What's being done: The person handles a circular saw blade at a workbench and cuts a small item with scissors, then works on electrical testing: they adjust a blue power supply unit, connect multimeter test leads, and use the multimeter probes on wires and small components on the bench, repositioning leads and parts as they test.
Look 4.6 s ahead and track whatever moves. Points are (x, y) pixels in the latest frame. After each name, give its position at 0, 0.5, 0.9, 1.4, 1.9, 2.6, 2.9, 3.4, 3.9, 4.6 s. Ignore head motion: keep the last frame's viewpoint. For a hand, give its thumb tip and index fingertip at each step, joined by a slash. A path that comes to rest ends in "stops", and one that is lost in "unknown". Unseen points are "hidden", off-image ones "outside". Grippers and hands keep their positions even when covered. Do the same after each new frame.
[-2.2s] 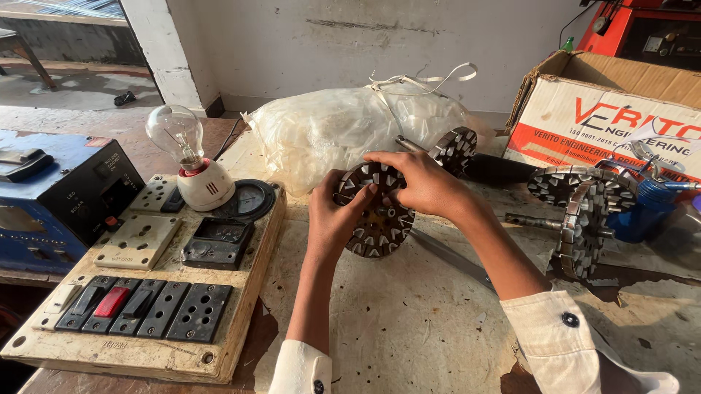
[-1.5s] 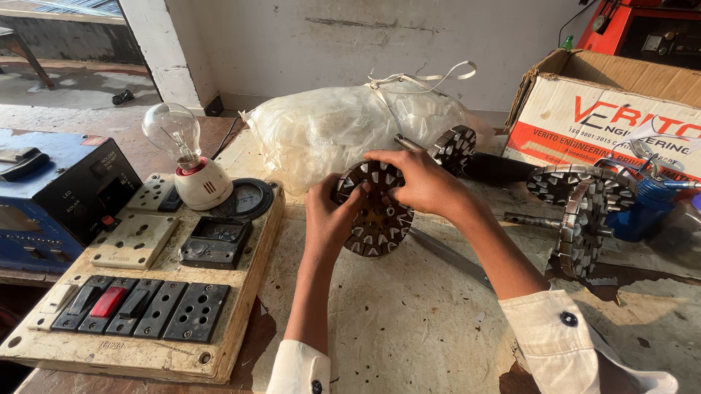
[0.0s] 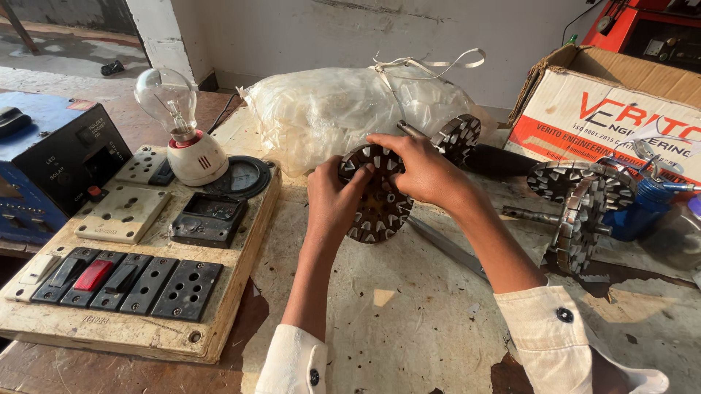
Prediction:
dark metal disc with silver teeth and a central shaft: (372, 195) (372, 194) (371, 194) (370, 195) (371, 195) (371, 194) (371, 195) (345, 181) stops
left hand: (369, 167)/(354, 174) (377, 179)/(357, 165) (343, 145)/(346, 158) (372, 167)/(352, 168) (368, 165)/(351, 167) (361, 154)/(354, 166) (342, 148)/(347, 166) (289, 161)/(300, 167) (332, 168)/(298, 146) (354, 181)/(346, 156)
right hand: (403, 174)/(370, 136) (400, 177)/(368, 137) (401, 176)/(369, 137) (403, 176)/(367, 138) (403, 176)/(368, 138) (403, 177)/(367, 138) (397, 179)/(363, 140) (353, 176)/(369, 133) (359, 177)/(379, 137) (364, 188)/(385, 148)

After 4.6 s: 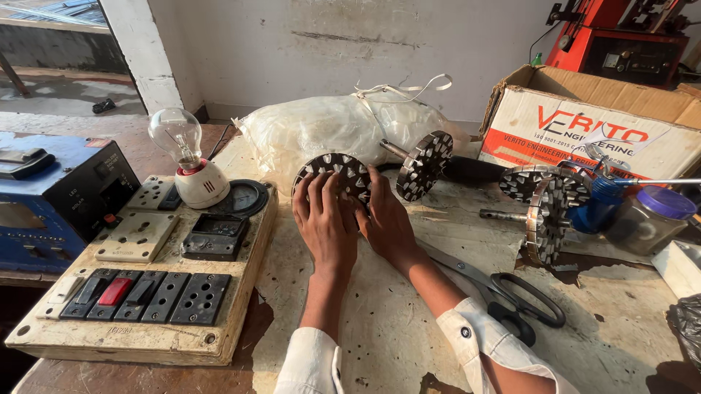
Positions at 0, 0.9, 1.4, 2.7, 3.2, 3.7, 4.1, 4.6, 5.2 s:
left hand: (344, 195)/(335, 173) (384, 223)/(377, 216) (372, 215)/(365, 208) (370, 208)/(375, 228) (382, 237)/(377, 229) (407, 211)/(408, 202) (403, 211)/(408, 203) (398, 202)/(401, 205) (409, 206)/(407, 205)
right hand: (353, 201)/(370, 165) (371, 236)/(369, 219) (374, 237)/(368, 215) (383, 197)/(381, 222) (385, 199)/(395, 227) (428, 188)/(417, 211) (422, 188)/(413, 210) (409, 187)/(403, 205) (419, 206)/(426, 206)

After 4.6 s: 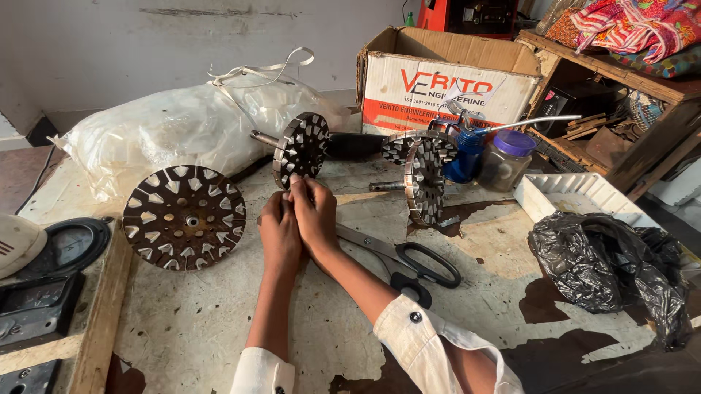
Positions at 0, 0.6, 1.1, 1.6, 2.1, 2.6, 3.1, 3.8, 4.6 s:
left hand: (287, 195)/(292, 197) (299, 197)/(298, 196) (302, 200)/(295, 204) (299, 205)/(299, 201) (306, 217)/(305, 205) (317, 218)/(322, 204) (321, 220)/(318, 211) (312, 231)/(320, 211) (278, 205)/(289, 195)
right hand: (293, 178)/(293, 198) (308, 196)/(316, 193) (321, 224)/(312, 198) (329, 195)/(319, 189) (319, 212)/(315, 200) (332, 210)/(323, 199) (330, 213)/(319, 201) (329, 213)/(318, 204) (314, 212)/(314, 201)

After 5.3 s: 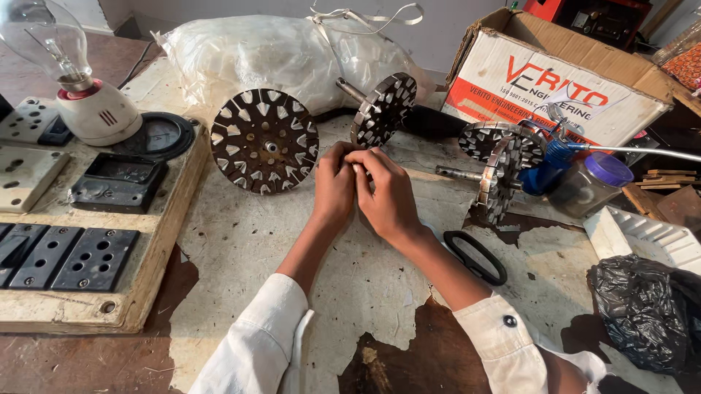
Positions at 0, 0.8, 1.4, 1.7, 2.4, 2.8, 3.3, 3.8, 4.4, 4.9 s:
left hand: (350, 161)/(362, 153) (278, 163)/(287, 139) outside outside outside outside outside outside outside outside
right hand: (363, 170)/(355, 159) (349, 194)/(361, 170) (332, 190)/(354, 190) outside outside outside outside outside outside outside

